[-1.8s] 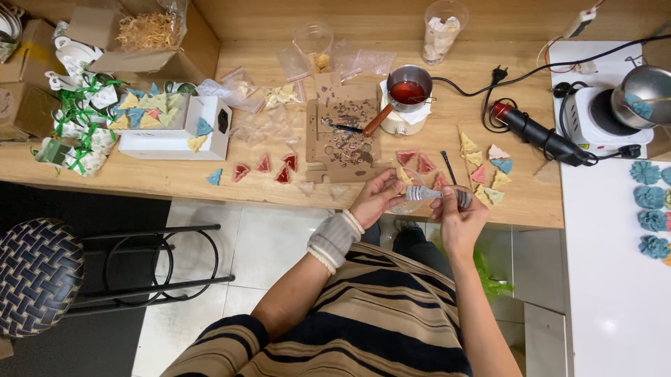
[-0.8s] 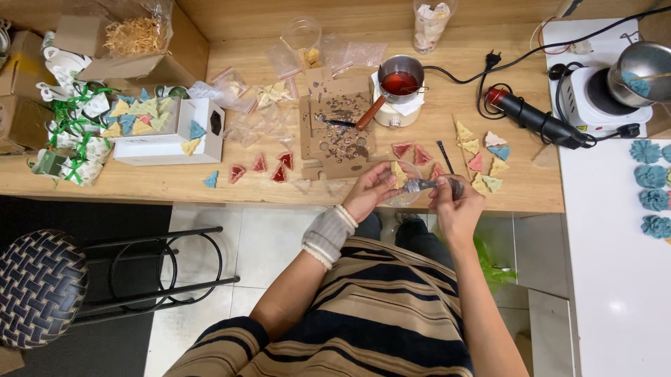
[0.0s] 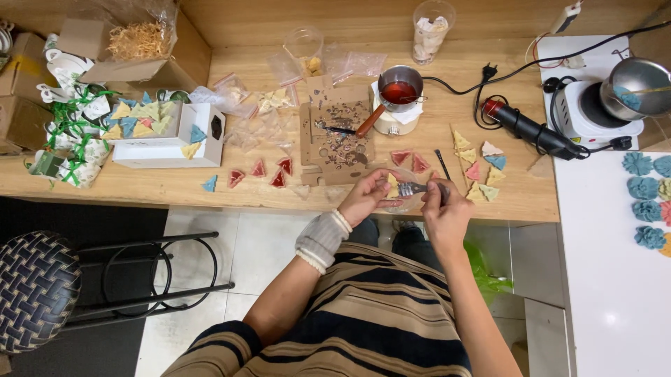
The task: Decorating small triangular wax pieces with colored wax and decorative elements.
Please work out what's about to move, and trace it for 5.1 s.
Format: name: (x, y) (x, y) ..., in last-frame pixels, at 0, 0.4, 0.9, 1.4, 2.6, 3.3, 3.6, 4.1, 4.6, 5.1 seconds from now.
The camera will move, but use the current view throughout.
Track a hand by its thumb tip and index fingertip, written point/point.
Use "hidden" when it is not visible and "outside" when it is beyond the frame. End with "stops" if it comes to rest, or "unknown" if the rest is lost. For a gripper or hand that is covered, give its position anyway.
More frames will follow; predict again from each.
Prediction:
left hand: (389, 182)/(398, 177) (389, 184)/(398, 175) (388, 172)/(400, 177) (390, 176)/(406, 174) (392, 179)/(410, 170) (391, 180)/(411, 169) (392, 182)/(409, 168) (394, 183)/(406, 165) stops

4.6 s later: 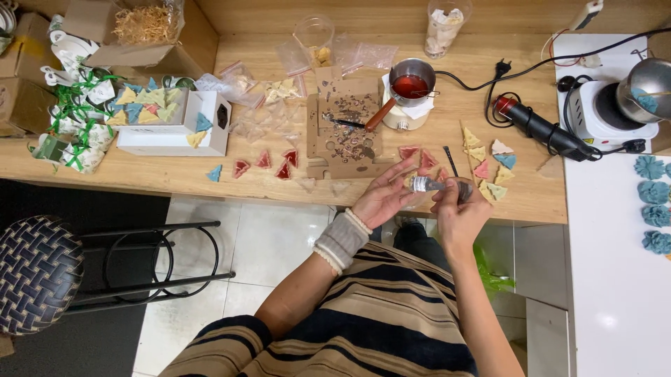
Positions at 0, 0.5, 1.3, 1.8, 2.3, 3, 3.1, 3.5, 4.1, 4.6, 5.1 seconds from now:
yellow tree-shaped wax piece: hidden hidden (406, 182) (407, 178) (394, 180) (401, 175) (405, 177) (400, 166) (403, 167) (411, 171) (404, 169)
left hand: (402, 179)/(415, 159) (401, 179)/(414, 159) (397, 178)/(411, 167) (396, 175)/(414, 166) (385, 161)/(404, 173) (390, 153)/(408, 169) (402, 158)/(411, 169) (421, 176)/(410, 175) (417, 178)/(407, 175) (416, 181)/(416, 178) (418, 182)/(411, 172)
right hand: (449, 178)/(441, 183) (442, 177)/(435, 180) (447, 186)/(441, 198) (444, 179)/(438, 191) (444, 181)/(438, 188) (453, 182)/(448, 185) (459, 182)/(451, 187) (458, 176)/(450, 182) (461, 178)/(453, 182) (453, 175)/(446, 180) (452, 191)/(449, 186)

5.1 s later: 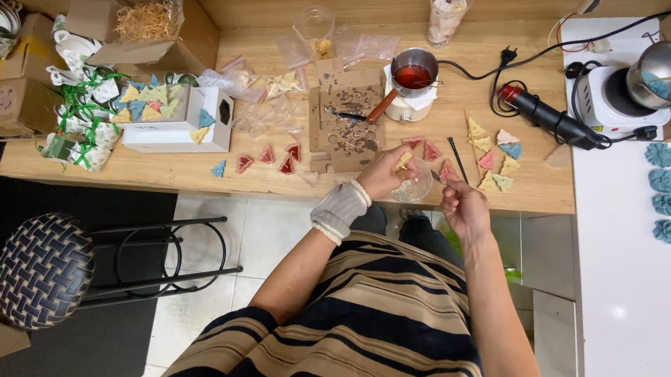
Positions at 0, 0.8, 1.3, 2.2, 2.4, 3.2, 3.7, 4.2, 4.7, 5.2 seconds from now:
yellow tree-shaped wax piece: (404, 160) (410, 168) (402, 167) (397, 172) (394, 172) (404, 156) (393, 155) stops
striped metal fork-like tool: (441, 180) (473, 192) (544, 189) (537, 180) stops
thin black brush: (458, 159) (458, 159) (458, 159) (458, 159) (458, 159) (464, 184) (453, 186) (441, 186) (441, 183) (456, 181)
left hand: (418, 173)/(411, 163) (425, 184)/(416, 158) (413, 174)/(414, 168) (395, 148)/(419, 153) (396, 151)/(417, 151) (415, 159)/(427, 144) (404, 156)/(419, 142) (410, 154)/(425, 143) (404, 155)/(419, 141) (407, 155)/(419, 142)
right hand: (453, 182)/(451, 177) (489, 191)/(486, 189) (531, 197)/(542, 192) (466, 161)/(471, 158) (450, 165)/(467, 158) (457, 178)/(443, 182) (443, 183)/(430, 186) (435, 183)/(424, 184) (435, 178)/(424, 178) (447, 177)/(431, 177)

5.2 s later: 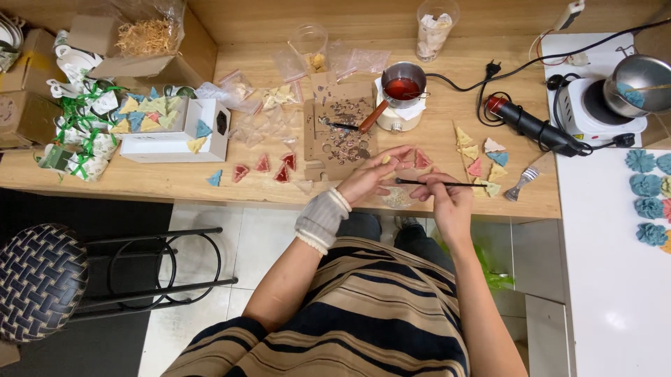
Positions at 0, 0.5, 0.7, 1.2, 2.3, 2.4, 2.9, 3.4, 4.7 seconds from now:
yellow tree-shaped wax piece: (385, 159) (391, 173) (385, 175) (388, 175) (384, 175) (380, 174) (386, 176) (387, 178) (396, 182)
thin black brush: (441, 183) (436, 182) (454, 183) (441, 183) (436, 189) (439, 191) (425, 196) (439, 196) (449, 194)
left hand: (396, 161)/(408, 149) (393, 155)/(409, 146) (391, 160)/(403, 151) (398, 160)/(403, 154) (389, 156)/(402, 162) (387, 156)/(400, 163) (391, 156)/(404, 156) (392, 161)/(403, 153) (398, 160)/(420, 167)
right hand: (434, 182)/(419, 182) (429, 180)/(418, 179) (444, 180)/(433, 178) (434, 180)/(425, 179) (428, 186)/(419, 186) (430, 188)/(421, 188) (428, 192)/(409, 191) (437, 193)/(420, 195) (442, 189)/(433, 188)

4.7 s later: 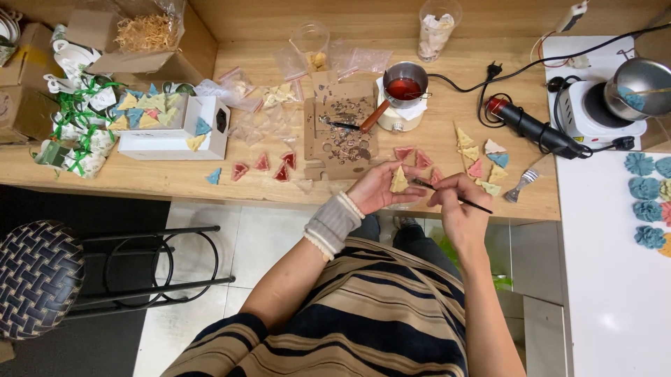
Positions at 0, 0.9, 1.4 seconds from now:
left hand: (400, 159)/(422, 167) (394, 151)/(417, 148) (399, 188)/(426, 157)

